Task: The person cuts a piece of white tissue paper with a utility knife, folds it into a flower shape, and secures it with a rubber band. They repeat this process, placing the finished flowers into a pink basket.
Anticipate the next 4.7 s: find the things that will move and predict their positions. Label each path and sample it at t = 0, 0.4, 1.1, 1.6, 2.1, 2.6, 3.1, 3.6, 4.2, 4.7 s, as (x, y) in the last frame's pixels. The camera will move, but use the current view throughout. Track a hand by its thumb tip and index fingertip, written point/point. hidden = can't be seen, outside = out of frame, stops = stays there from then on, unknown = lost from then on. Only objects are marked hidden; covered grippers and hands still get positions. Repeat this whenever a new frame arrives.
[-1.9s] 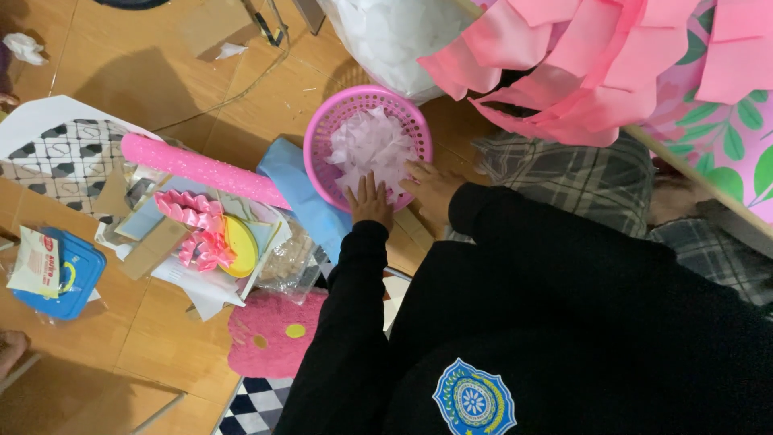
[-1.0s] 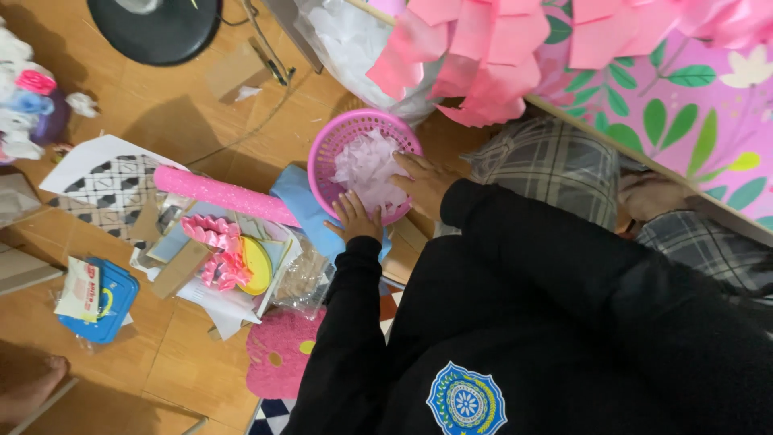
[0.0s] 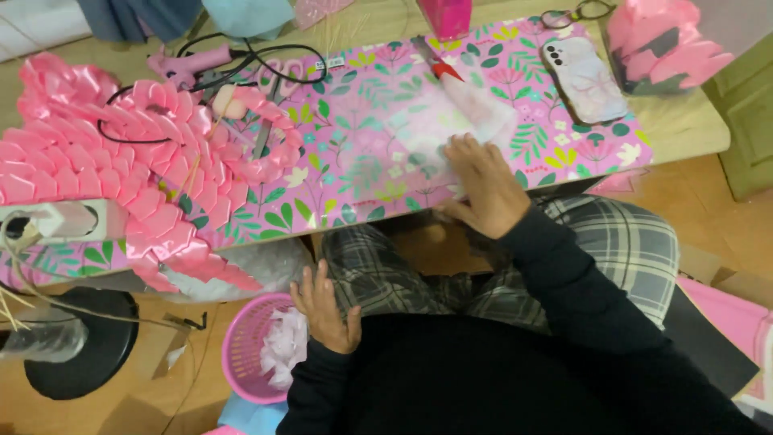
white tissue paper sheet: (449, 126) (448, 150) (463, 180) (454, 206) (468, 160) (463, 161) (459, 157) (440, 129) (386, 41) (396, 43)
left hand: (359, 305)/(327, 276) (376, 292)/(351, 272) (410, 231)/(366, 195) (449, 213)/(427, 141) (432, 178)/(398, 128) (431, 176)/(408, 138) (431, 177)/(406, 137) (370, 115)/(369, 80) (379, 30)/(376, 36) (387, 37)/(385, 41)
right hand: (435, 208)/(447, 148) (432, 208)/(433, 187) (468, 232)/(460, 229) (487, 229)/(485, 225) (501, 161)/(513, 134) (496, 161)/(502, 123) (463, 188)/(475, 181) (479, 85)/(473, 81) (411, 30)/(411, 29) (406, 34)/(410, 16)

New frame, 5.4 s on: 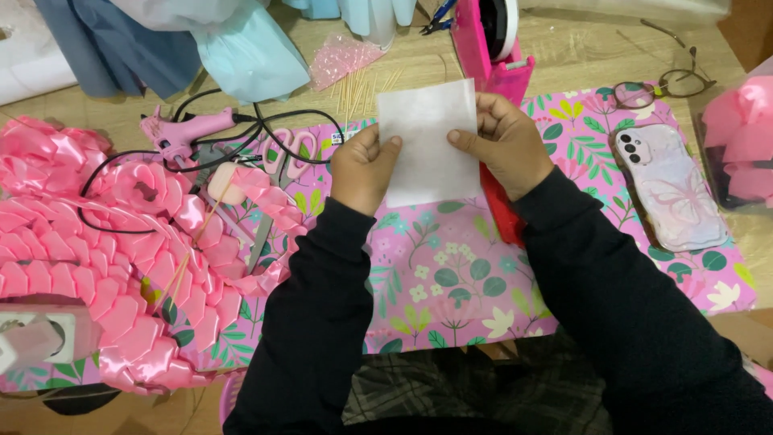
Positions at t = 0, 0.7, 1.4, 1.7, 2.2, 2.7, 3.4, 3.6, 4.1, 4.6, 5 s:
white tissue paper sheet: (429, 143) (421, 169) (434, 169) (439, 168) (433, 164) (444, 166) stops
red utility knife: (496, 197) (496, 197) (496, 197) (496, 197) (496, 197) (496, 197) (488, 186) (508, 202) (511, 281) (478, 250) (476, 244)
left hand: (395, 140)/(395, 128) (395, 173)/(370, 126) (439, 175)/(425, 140) (438, 180)/(428, 142) (448, 186)/(441, 149) (447, 185)/(442, 149) (449, 181)/(441, 149) (446, 180)/(442, 149) (451, 180)/(439, 144) (461, 189)/(441, 143) (463, 193)/(441, 145)
right hand: (443, 136)/(454, 100) (445, 166)/(443, 111) (437, 174)/(440, 153) (438, 166)/(447, 147) (431, 161)/(451, 140) (439, 189)/(460, 176) (494, 211)/(511, 174) (513, 236)/(536, 192) (536, 316)/(541, 271) (505, 284)/(509, 244) (501, 271)/(502, 238)

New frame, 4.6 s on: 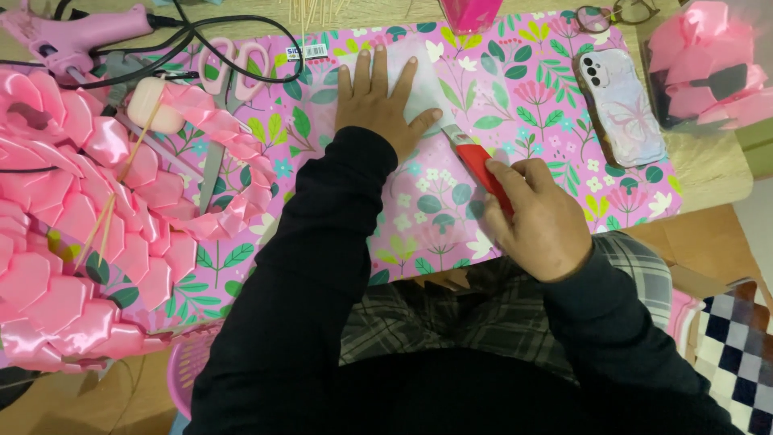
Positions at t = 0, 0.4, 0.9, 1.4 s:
right hand: (489, 201)/(493, 160) (484, 189)/(487, 154) (489, 186)/(494, 152) (497, 181)/(500, 146)

